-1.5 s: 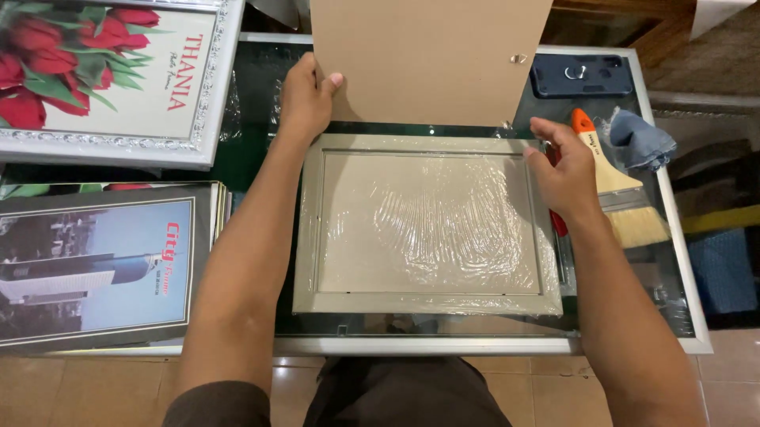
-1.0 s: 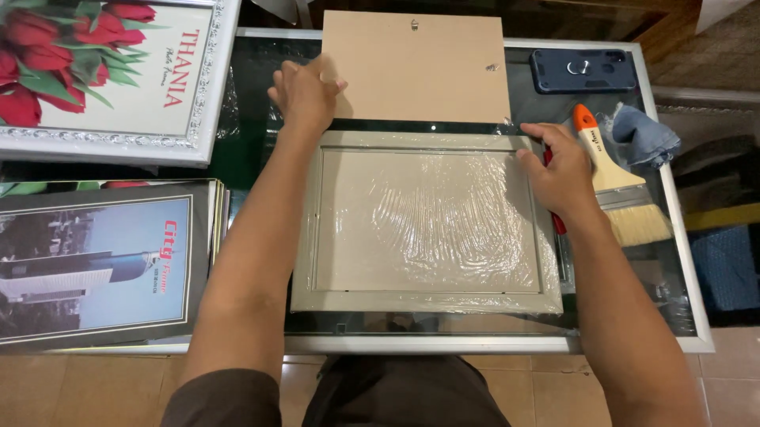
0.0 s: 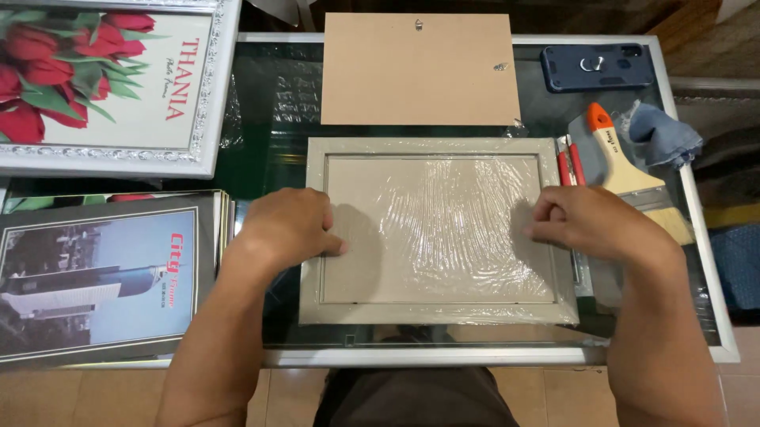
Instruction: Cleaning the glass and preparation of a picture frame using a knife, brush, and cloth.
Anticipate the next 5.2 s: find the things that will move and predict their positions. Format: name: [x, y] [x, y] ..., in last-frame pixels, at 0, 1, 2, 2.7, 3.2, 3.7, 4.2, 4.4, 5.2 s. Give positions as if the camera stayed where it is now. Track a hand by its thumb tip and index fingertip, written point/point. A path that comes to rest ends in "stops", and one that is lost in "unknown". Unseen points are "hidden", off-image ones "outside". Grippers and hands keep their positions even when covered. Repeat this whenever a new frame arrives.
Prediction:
clear plastic film: [435, 228] [427, 87] [412, 77] stops
beige paper insert: [435, 229] [435, 229] [435, 229] [453, 222] [493, 343] [513, 405] hidden hidden hidden
left hand: [341, 252]/[323, 235] [365, 162]/[277, 86] [363, 213]/[305, 119] [354, 202]/[303, 114] [331, 146]/[320, 132] [324, 140]/[315, 128] [320, 138]/[312, 127] [311, 129]/[307, 123] [311, 127]/[309, 121]
right hand: [530, 233]/[544, 233] [529, 166]/[569, 105] [603, 136]/[575, 120] [566, 171]/[556, 166] unknown

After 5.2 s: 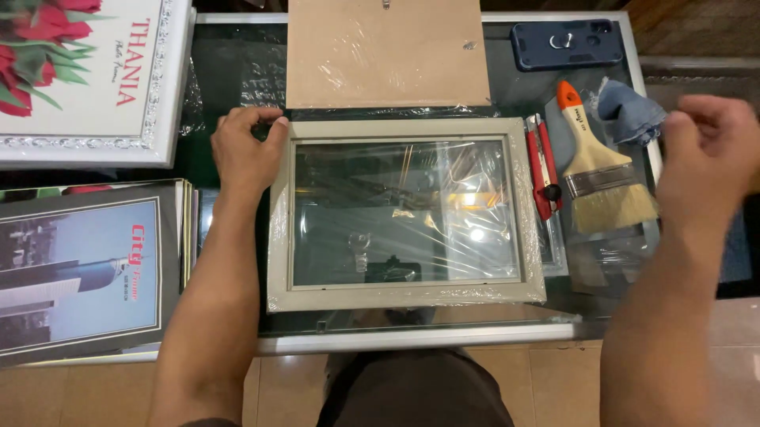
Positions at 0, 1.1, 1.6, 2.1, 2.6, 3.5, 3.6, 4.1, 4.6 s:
paintbrush with orange-tipped handle: [593, 158] [619, 151] [330, 148] [554, 138] [343, 192] [421, 163] [344, 159] [361, 317] [401, 284]
left hand: [280, 120]/[279, 114] [280, 118]/[281, 119] [284, 124]/[281, 125] stops
right hand: [683, 122]/[686, 112] [663, 118]/[660, 99] [290, 155]/[300, 147] [524, 154]/[518, 156] [290, 208]/[295, 194] [376, 180]/[364, 145] [314, 180]/[297, 147] [326, 341]/[289, 314] [381, 315]/[355, 275]

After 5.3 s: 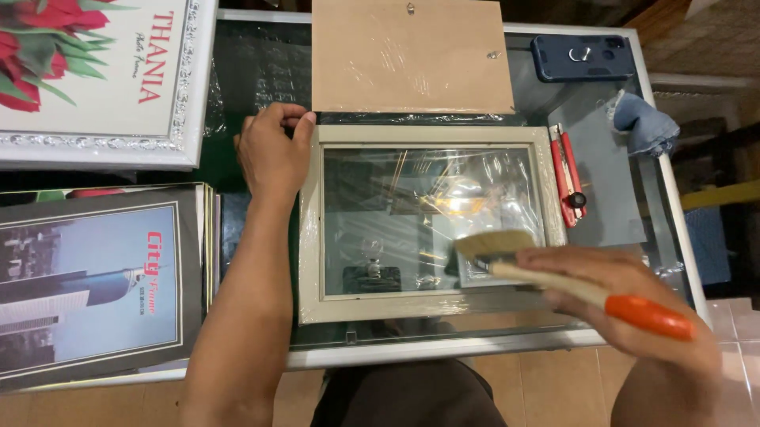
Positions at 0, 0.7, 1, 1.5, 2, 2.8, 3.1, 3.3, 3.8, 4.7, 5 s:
paintbrush with orange-tipped handle: [552, 279] [386, 151] [539, 154] [372, 224] [630, 243] [585, 261] [655, 226] [423, 299] [624, 245] [367, 257] [381, 213]
right hand: [547, 301]/[517, 262] [375, 147]/[382, 132] [527, 146]/[530, 133] [361, 229]/[354, 209] [634, 231]/[625, 221] [584, 250]/[579, 241] [652, 216]/[655, 202] [417, 316]/[408, 283] [637, 243]/[647, 234] [358, 263]/[355, 251] [382, 238]/[360, 204]

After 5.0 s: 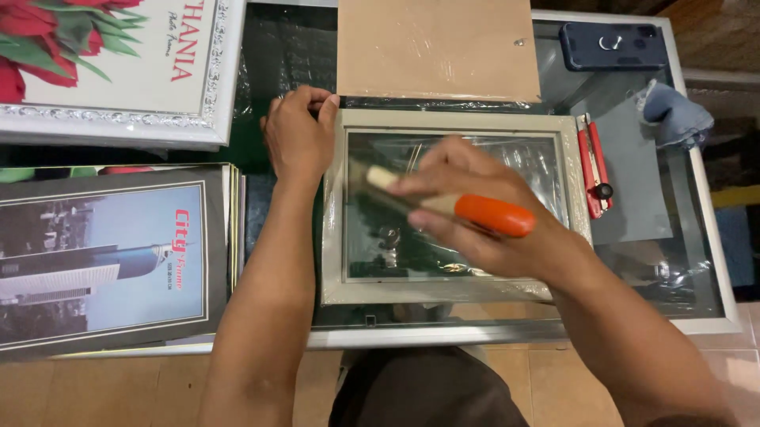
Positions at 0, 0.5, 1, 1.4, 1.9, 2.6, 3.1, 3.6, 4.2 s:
paintbrush with orange-tipped handle: [416, 196] [518, 166] [627, 146] [575, 237] [640, 154] [659, 136] [478, 223] [383, 311] [433, 262]
left hand: [332, 98]/[330, 102] [338, 101]/[331, 103] [335, 98]/[331, 101] [335, 98]/[334, 103] [347, 104]/[342, 108] [339, 101]/[337, 112] stops
right hand: [415, 221]/[395, 186] [512, 176]/[497, 166] [615, 143]/[615, 132] [545, 240]/[534, 206] [627, 152]/[623, 126] [653, 128]/[656, 109] [477, 234]/[467, 205] [382, 328]/[359, 301] [431, 275]/[408, 251]

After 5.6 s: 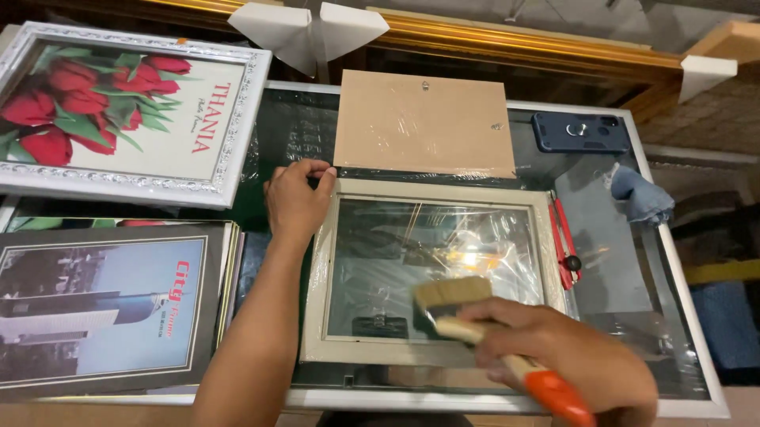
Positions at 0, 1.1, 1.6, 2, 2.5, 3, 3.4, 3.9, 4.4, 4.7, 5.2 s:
paintbrush with orange-tipped handle: [481, 336] [573, 201] [609, 185] [412, 361] [596, 197] [534, 229] [491, 290] [579, 217] [596, 232] [515, 258] [598, 196]
right hand: [493, 374]/[506, 386] [572, 209]/[569, 203] [606, 193]/[604, 183] [450, 389]/[429, 389] [615, 193]/[607, 184] [559, 241]/[540, 223] [491, 333]/[483, 321] [577, 233]/[572, 226] [614, 236]/[607, 226] [516, 297]/[496, 284] [592, 208]/[586, 204]

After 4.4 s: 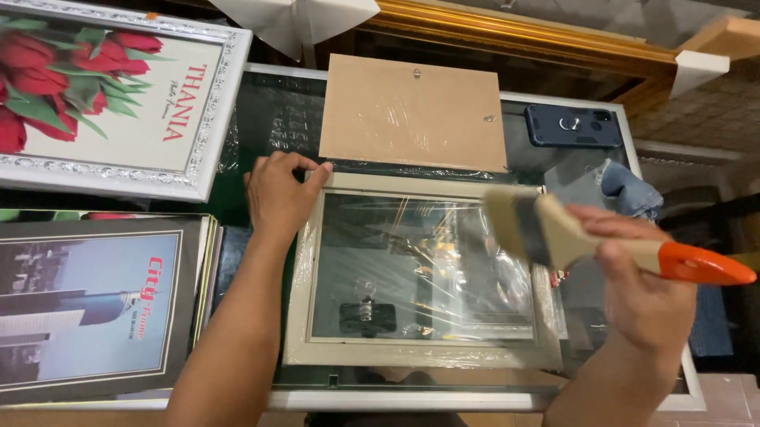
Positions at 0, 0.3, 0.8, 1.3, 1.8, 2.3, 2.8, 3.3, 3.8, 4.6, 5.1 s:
paintbrush with orange-tipped handle: [588, 241] [508, 263] [590, 205] [516, 316] [423, 331] [498, 225] [517, 218] [438, 362] [414, 317] [379, 353] [440, 251]
right hand: [605, 246]/[600, 235] [507, 302]/[488, 289] [584, 217]/[578, 212] [544, 340]/[516, 325] [435, 385]/[420, 372] [481, 248]/[477, 234] [514, 240]/[508, 225] [477, 394]/[449, 391] [416, 364]/[400, 354] [415, 403]/[386, 393] [431, 282]/[419, 264]

